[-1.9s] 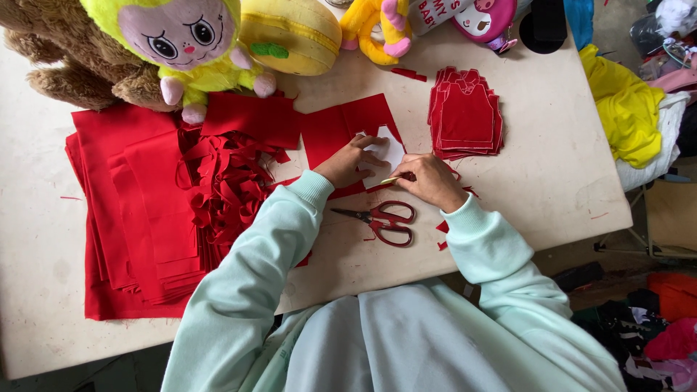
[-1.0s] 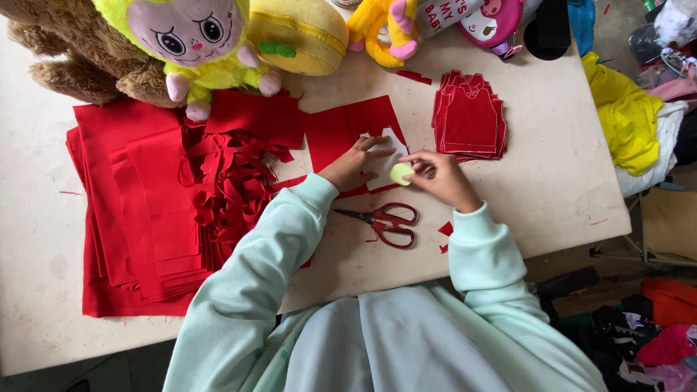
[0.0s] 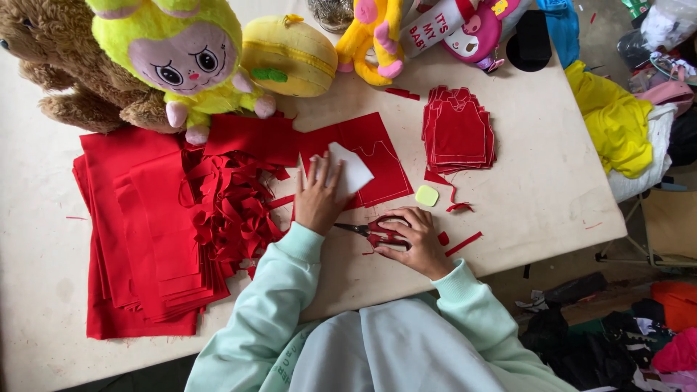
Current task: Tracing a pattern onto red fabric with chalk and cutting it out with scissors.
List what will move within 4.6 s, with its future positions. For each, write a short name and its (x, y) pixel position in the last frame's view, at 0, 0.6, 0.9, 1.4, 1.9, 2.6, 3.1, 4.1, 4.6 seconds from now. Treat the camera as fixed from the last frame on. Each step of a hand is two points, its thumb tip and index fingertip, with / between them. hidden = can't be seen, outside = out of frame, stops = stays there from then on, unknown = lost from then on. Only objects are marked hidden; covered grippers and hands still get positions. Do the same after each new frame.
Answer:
red-handled scissors: (376, 232) (400, 212) (401, 210) (412, 234) (392, 242) (391, 242) (394, 248) (393, 237) (392, 233)
white paper pattern: (348, 170) (290, 199) stops
red fabric piece with chalk outline: (363, 157) (363, 157) (363, 157) (363, 157) (348, 157) (351, 153) (339, 141) (327, 144) (328, 148)
left hand: (355, 194)/(343, 160) (304, 211)/(279, 195) (339, 238)/(338, 219) (338, 222)/(333, 198) (340, 189)/(305, 149) (354, 181)/(349, 164) (351, 180)/(347, 155) (362, 180)/(339, 141) (365, 184)/(342, 144)
right hand: (375, 248)/(380, 226) (401, 223)/(405, 208) (398, 226)/(413, 206) (416, 244)/(419, 234) (401, 233)/(383, 248) (405, 233)/(383, 251) (403, 255)/(387, 261) (408, 273)/(383, 244) (410, 272)/(385, 242)

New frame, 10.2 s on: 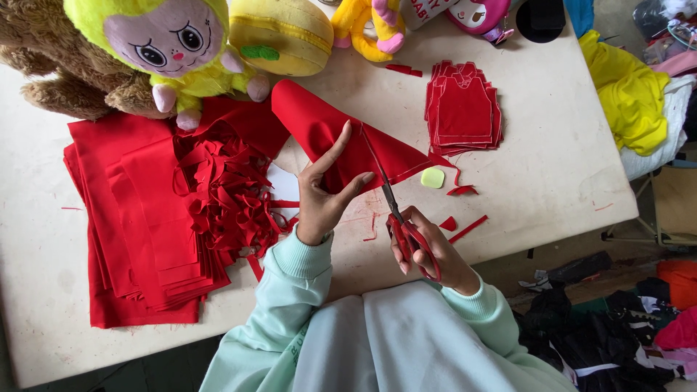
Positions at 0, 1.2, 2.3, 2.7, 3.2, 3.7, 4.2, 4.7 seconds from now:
red fabric piece with chalk outline: (344, 142) (349, 143) (360, 148) (359, 146) (358, 146) (358, 146) (365, 153) (367, 154)
left hand: (374, 174)/(347, 125) (375, 178)/(350, 127) (383, 182)/(358, 130) (381, 181)/(356, 128) (382, 181)/(357, 128) (375, 174)/(355, 130) (383, 182)/(367, 136) (385, 186)/(369, 138)
right hand: (417, 261)/(390, 233) (414, 248)/(395, 231) (419, 251)/(393, 234) (417, 247)/(394, 233) (410, 243)/(398, 232) (409, 241)/(396, 232) (423, 247)/(397, 236) (424, 244)/(396, 234)

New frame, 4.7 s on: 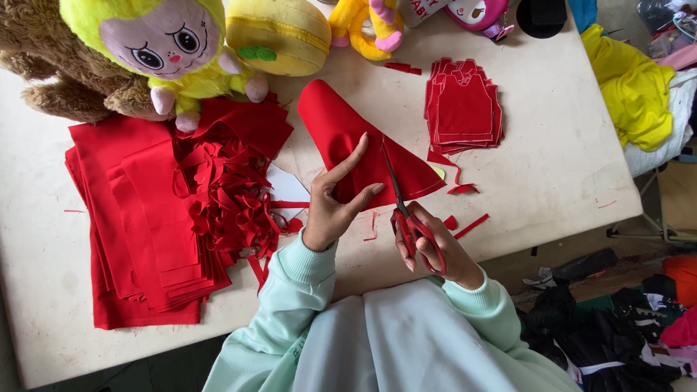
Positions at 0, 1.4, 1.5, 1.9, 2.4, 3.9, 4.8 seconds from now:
red fabric piece with chalk outline: (365, 154) (364, 154) (363, 155) (366, 161) (365, 162) (370, 166) (373, 167)
left hand: (383, 185)/(366, 138) (382, 185)/(364, 140) (375, 178)/(362, 142) (379, 187)/(365, 146) (381, 191)/(364, 148) (382, 192)/(368, 150) (385, 195)/(372, 152)
right hand: (422, 244)/(395, 233) (412, 236)/(399, 232) (413, 236)/(397, 230) (417, 240)/(392, 226) (414, 236)/(393, 227) (410, 231)/(397, 235) (410, 233)/(399, 249)

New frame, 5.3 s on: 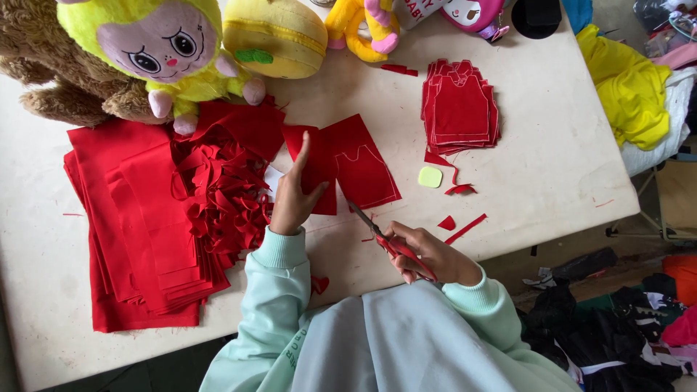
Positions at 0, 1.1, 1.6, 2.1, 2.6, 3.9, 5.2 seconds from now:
red-handled scissors: (386, 240) (385, 166) (387, 158) (398, 147) (408, 148) (417, 144) (395, 205)
red fabric piece with chalk outline: (343, 166) (343, 171) (358, 203) (359, 184) (363, 175) (362, 182) (336, 150)
left hand: (328, 181)/(308, 129) (332, 184)/(336, 163) (335, 197)/(356, 185) (310, 168)/(299, 158) (337, 185)/(316, 163) (349, 192)/(353, 179) (331, 166)/(322, 141)
right hand: (394, 265)/(387, 254) (376, 176)/(388, 161) (371, 172)/(390, 151) (385, 164)/(403, 150) (384, 156)/(408, 144) (397, 153)/(421, 138) (403, 219)/(385, 221)

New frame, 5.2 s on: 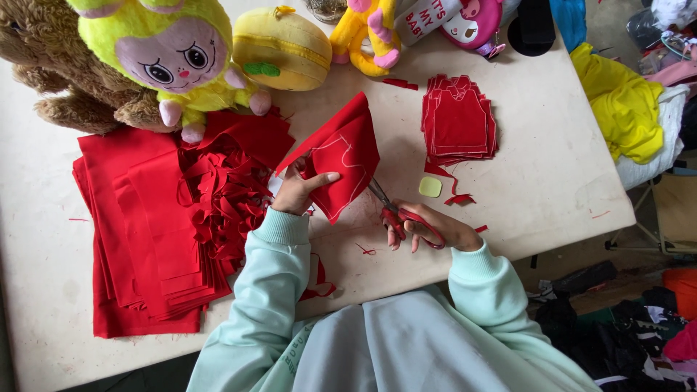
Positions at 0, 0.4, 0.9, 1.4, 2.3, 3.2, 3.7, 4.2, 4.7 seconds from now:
left hand: (335, 174)/(325, 149) (341, 171)/(327, 150) (344, 172)/(330, 151) (345, 169)/(334, 152) (348, 171)/(336, 156) stops
right hand: (404, 225)/(386, 228) (406, 219)/(394, 218) (399, 217)/(394, 219) (401, 217)/(394, 219) (401, 216)/(397, 219) stops

